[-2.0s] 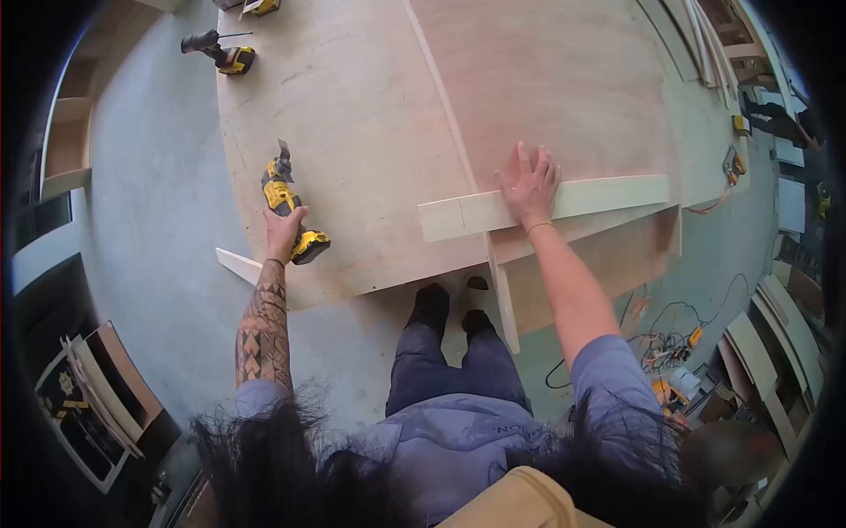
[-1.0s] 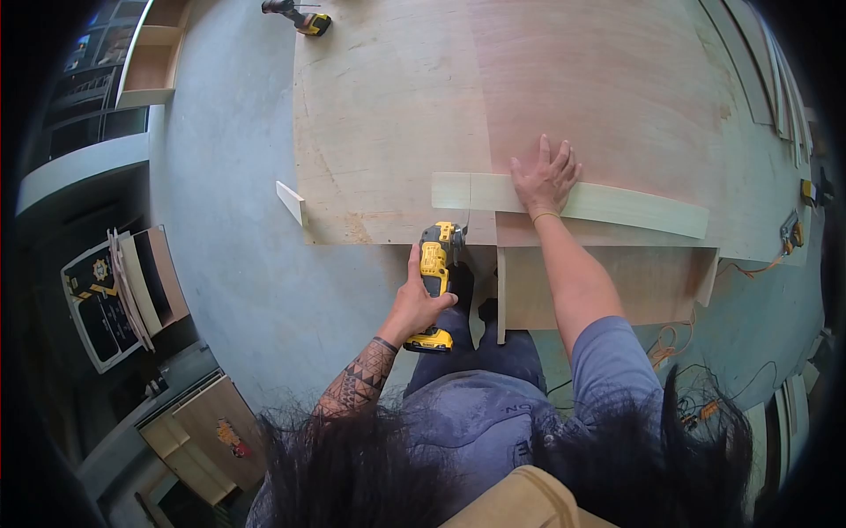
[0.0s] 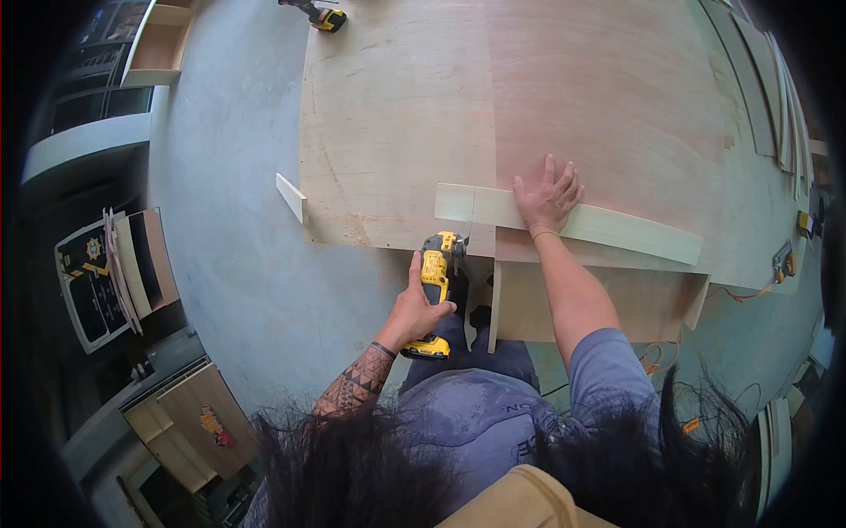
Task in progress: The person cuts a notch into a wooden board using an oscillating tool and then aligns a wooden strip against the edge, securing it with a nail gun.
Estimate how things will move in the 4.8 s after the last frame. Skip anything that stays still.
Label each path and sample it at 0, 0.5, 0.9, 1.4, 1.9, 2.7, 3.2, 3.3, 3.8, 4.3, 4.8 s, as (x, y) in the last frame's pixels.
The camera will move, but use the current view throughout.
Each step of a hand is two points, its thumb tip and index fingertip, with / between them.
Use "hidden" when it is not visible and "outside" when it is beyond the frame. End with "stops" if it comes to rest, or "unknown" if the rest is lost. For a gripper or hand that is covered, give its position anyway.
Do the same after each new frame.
yellow oscillating multi-tool: (435, 281) (435, 276) (437, 268) (435, 256) (437, 253) (438, 243) (439, 233) (439, 232) (439, 235) (437, 248) (444, 234)
left hand: (449, 306)/(410, 254) (450, 297)/(410, 249) (451, 288)/(412, 242) (451, 280)/(413, 234) (449, 274)/(414, 227) (458, 263)/(414, 225) (458, 253)/(416, 214) (458, 253)/(415, 215) (459, 253)/(417, 210) (456, 267)/(414, 227) (462, 248)/(424, 209)

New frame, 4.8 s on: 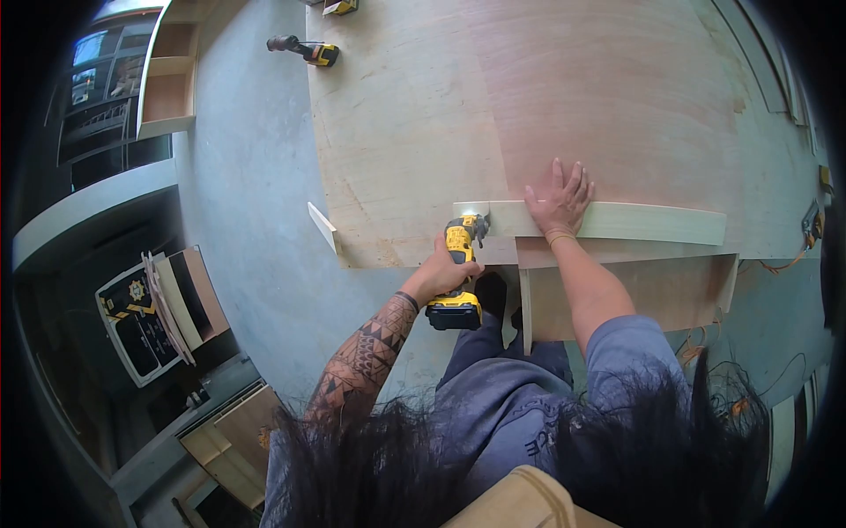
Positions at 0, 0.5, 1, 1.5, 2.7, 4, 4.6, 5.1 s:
yellow oscillating multi-tool: (459, 256) (455, 284) (458, 283) (457, 275) (401, 191) stops
long plywood strip: (594, 219) (592, 220) (591, 220) hidden (591, 214) (515, 315) hidden hidden
small square plywood block: hidden hidden hidden hidden (480, 193) (422, 341) (381, 336) (354, 333)
left hand: (479, 266)/(441, 231) (474, 300)/(437, 262) (476, 297)/(438, 264) (475, 291)/(436, 253) (440, 215)/(411, 182) (418, 371)/(398, 343) (398, 354)/(374, 331) (358, 372)/(334, 356)

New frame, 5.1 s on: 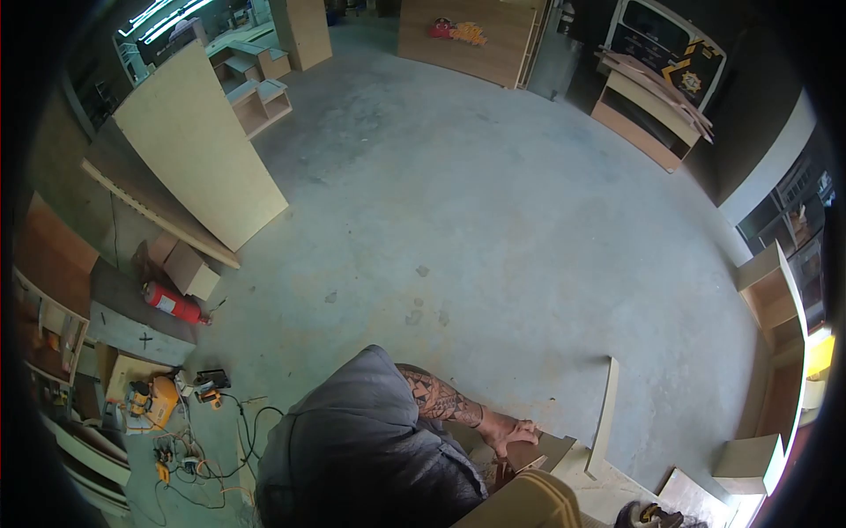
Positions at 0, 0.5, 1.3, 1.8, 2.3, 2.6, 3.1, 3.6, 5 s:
small square plywood block: (526, 459) (546, 494) outside outside stops
left hand: (497, 460)/(535, 444) (521, 489)/(558, 479) outside outside outside/(446, 526) outside/(411, 527) outside outside outside
right hand: (530, 470)/(526, 456) (535, 502)/(532, 497) outside outside outside outside outside outside outside

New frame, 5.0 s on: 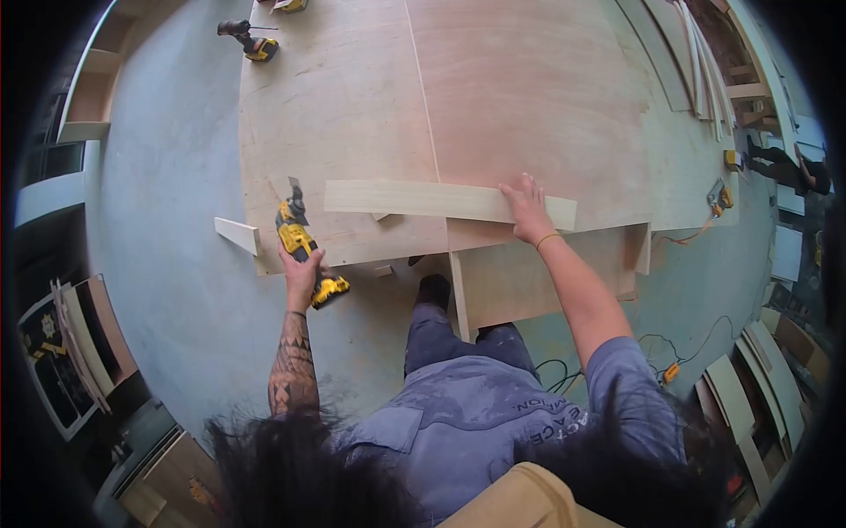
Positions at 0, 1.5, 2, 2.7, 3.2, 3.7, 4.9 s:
yellow oscillating multi-tool: (300, 244) (400, 262) (401, 259) (413, 260) (410, 256) (406, 257) (398, 230)
left hand: (324, 252)/(289, 237) (419, 281)/(377, 241) (419, 275)/(385, 233) (434, 274)/(397, 235) (434, 272)/(395, 236) (428, 267)/(390, 231) (422, 247)/(376, 210)
right hand: (520, 225)/(503, 185) (476, 223)/(521, 175) unknown

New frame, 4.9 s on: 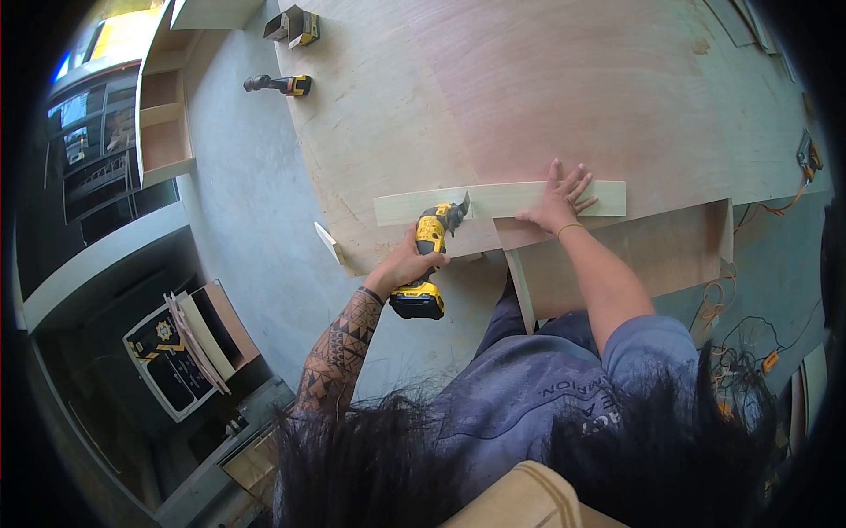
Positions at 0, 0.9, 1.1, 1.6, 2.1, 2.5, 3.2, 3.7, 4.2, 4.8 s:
yellow oscillating multi-tool: (430, 246) (432, 241) (431, 238) (438, 234) (432, 231) (425, 215) (384, 224) stops
long plywood strip: hidden hidden hidden hidden hidden (550, 202) (563, 203) (549, 183) (400, 146) (404, 131)
short plywood strip: hidden hidden hidden hidden hidden (405, 190) (405, 190) (424, 191) (420, 335) (418, 215)
left hand: (446, 262)/(413, 226) (449, 252)/(417, 217) (450, 251)/(417, 219) (456, 244)/(423, 214) (452, 243)/(417, 209) (444, 230)/(403, 203) (404, 224)/(366, 223) (404, 215)/(390, 184) (422, 293)/(411, 277) (460, 205)/(431, 212)

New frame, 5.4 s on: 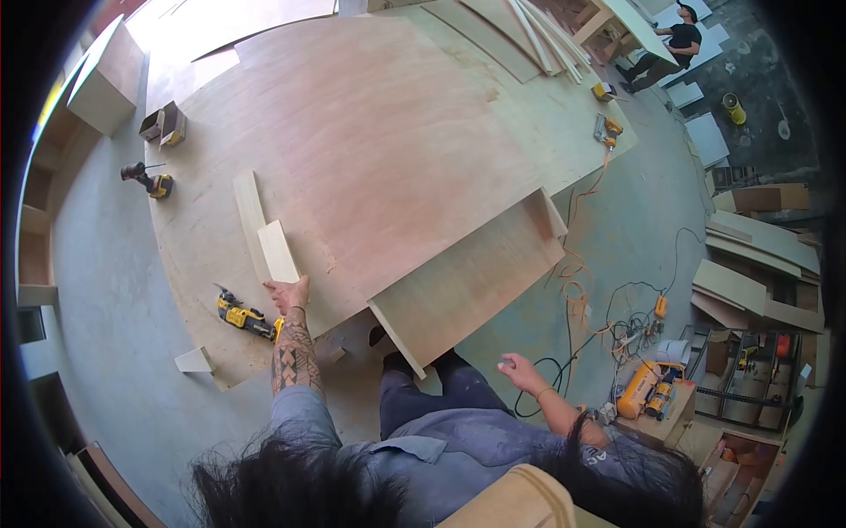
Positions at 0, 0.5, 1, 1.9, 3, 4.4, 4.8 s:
small square plywood block: hidden (412, 315) (520, 318) (586, 322) (602, 352) (545, 281) (495, 317)
short plywood strip: (279, 256) (439, 314) (580, 305) (561, 216) (557, 218) (549, 217) (549, 217)
left hand: (303, 280)/(265, 281) (429, 342)/(421, 313) (553, 325)/(529, 303) (559, 244)/(546, 229) (559, 245)/(543, 227) (505, 301)/(485, 296) (536, 346)/(527, 342)
right hand: (499, 367)/(505, 359) (441, 324)/(429, 314) (561, 318)/(549, 310) (615, 300)/(603, 302) (630, 332)/(619, 335) (582, 284)/(577, 282) (536, 332)/(525, 333)

